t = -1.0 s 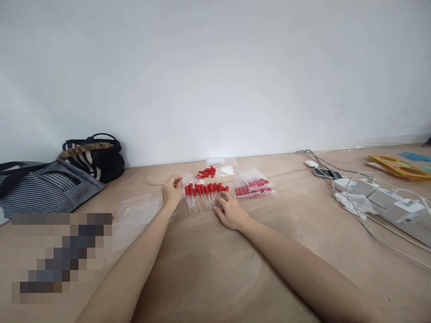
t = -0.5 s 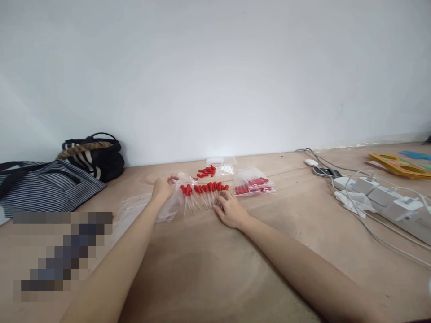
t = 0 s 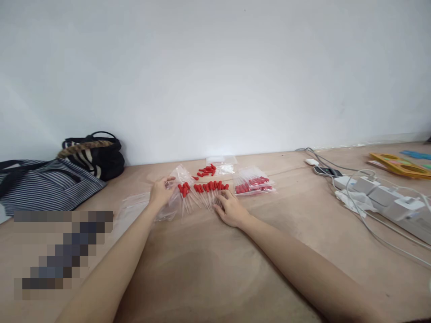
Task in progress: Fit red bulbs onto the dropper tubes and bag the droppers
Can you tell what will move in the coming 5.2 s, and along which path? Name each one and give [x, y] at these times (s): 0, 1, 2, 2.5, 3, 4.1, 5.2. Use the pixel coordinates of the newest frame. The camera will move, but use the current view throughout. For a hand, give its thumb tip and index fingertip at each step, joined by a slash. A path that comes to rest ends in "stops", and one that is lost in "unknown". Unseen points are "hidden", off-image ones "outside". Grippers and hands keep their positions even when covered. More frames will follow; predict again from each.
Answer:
clear plastic zip bag: [174, 191] [206, 219] [200, 239] [201, 241] [203, 242] [207, 243] [207, 246]
small bunch of red-bulb droppers: hidden [228, 198] [228, 198] [228, 198] [228, 198] [233, 198] [237, 227]
left hand: [176, 185]/[175, 180] [195, 216]/[198, 211] [230, 264]/[226, 219] [226, 263]/[222, 218] [219, 257]/[218, 219] [225, 272]/[220, 221] [224, 274]/[223, 221]
right hand: [215, 206]/[215, 200] [230, 220]/[220, 207] [234, 237]/[231, 238] [228, 251]/[215, 247] [230, 240]/[218, 235] [232, 193]/[232, 190] [237, 226]/[243, 224]

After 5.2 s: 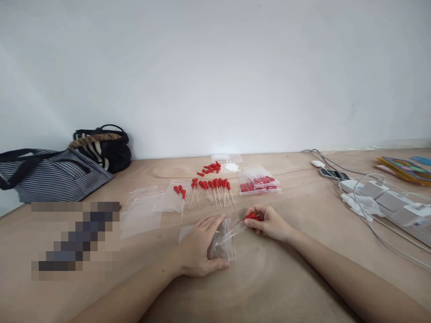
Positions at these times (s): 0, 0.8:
small bunch of red-bulb droppers: [242, 223] [222, 239]
right hand: [242, 223]/[247, 221] [228, 247]/[225, 239]

